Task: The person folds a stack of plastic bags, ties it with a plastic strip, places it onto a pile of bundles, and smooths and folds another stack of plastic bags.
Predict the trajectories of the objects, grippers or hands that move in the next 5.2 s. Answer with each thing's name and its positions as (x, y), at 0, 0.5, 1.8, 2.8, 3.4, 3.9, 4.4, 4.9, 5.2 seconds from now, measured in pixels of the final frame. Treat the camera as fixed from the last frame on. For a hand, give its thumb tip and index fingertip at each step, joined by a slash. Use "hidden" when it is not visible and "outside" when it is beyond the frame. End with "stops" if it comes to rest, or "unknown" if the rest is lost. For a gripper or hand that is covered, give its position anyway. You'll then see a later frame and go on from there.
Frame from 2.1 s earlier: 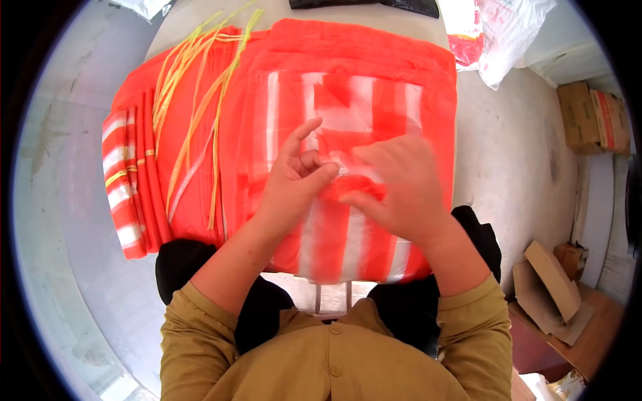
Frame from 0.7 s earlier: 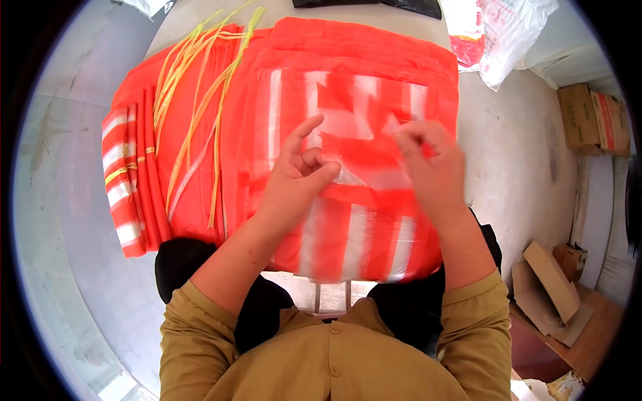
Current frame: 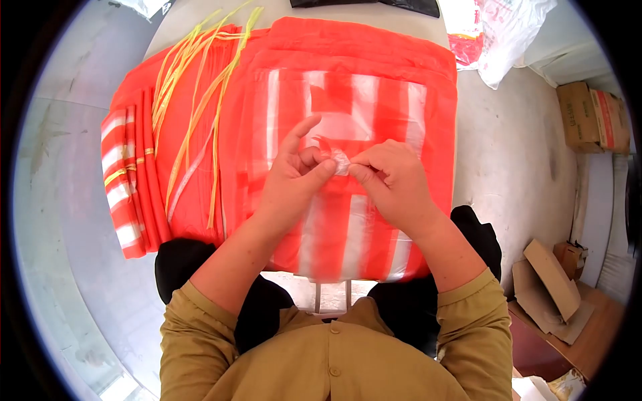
red and white striped plastic bags: (346, 190) (346, 188) (348, 189) (348, 179) (348, 175) (345, 173) stops
left hand: (335, 161)/(317, 118) (327, 158)/(322, 131) (339, 168)/(337, 173) (323, 154)/(325, 121) (323, 159)/(329, 126) (342, 208)/(360, 170) (329, 195)/(331, 139) (327, 195)/(324, 130) (320, 194)/(310, 123)
right hand: (352, 168)/(355, 168) (363, 159)/(365, 157) (382, 153)/(391, 137) (431, 120)/(445, 100) (346, 174)/(351, 134) (357, 167)/(356, 130) (366, 154)/(364, 115) (376, 141)/(382, 103) (380, 137)/(389, 100)

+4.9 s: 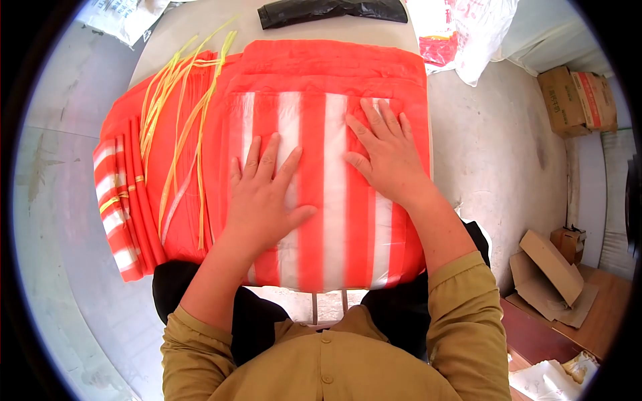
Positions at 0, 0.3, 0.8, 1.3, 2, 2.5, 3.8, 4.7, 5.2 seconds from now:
left hand: (307, 209)/(297, 148) (301, 210)/(284, 143) (295, 195)/(280, 138) unknown
right hand: (349, 153)/(352, 116) (353, 149)/(359, 112) (323, 186)/(313, 144) (327, 175)/(322, 137) (351, 149)/(351, 113) (347, 149)/(354, 108) (350, 168)/(352, 125) (337, 192)/(329, 151) (323, 213)/(305, 175)

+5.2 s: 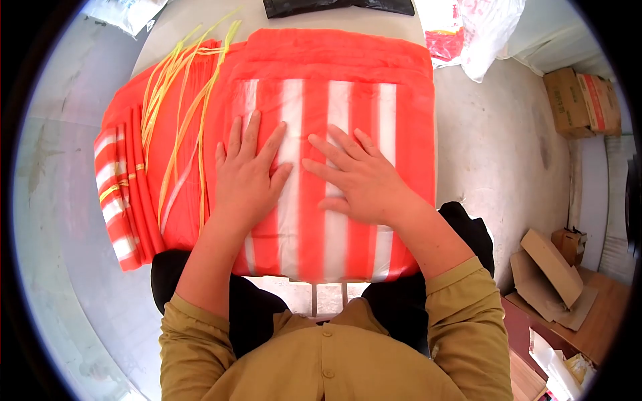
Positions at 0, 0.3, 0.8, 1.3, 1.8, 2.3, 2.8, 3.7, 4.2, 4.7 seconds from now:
left hand: (283, 165)/(278, 125) (283, 163)/(273, 124) (290, 205)/(294, 155) (269, 207)/(267, 158) (273, 207)/(267, 158) unknown

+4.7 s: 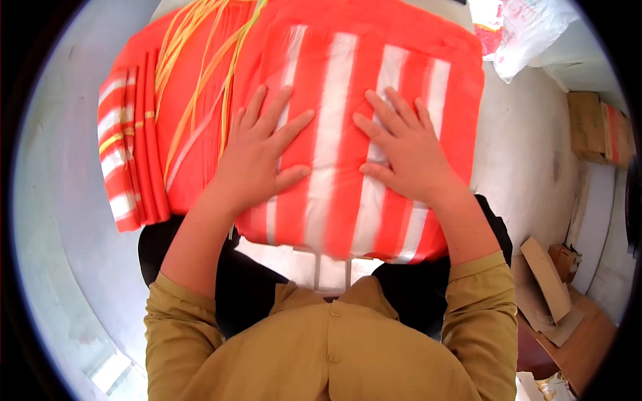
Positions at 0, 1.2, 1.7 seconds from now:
left hand: (304, 168)/(309, 114) (284, 188)/(287, 140) (253, 217)/(250, 178)
right hand: (365, 168)/(358, 121) (362, 250)/(340, 239) (347, 261)/(332, 253)

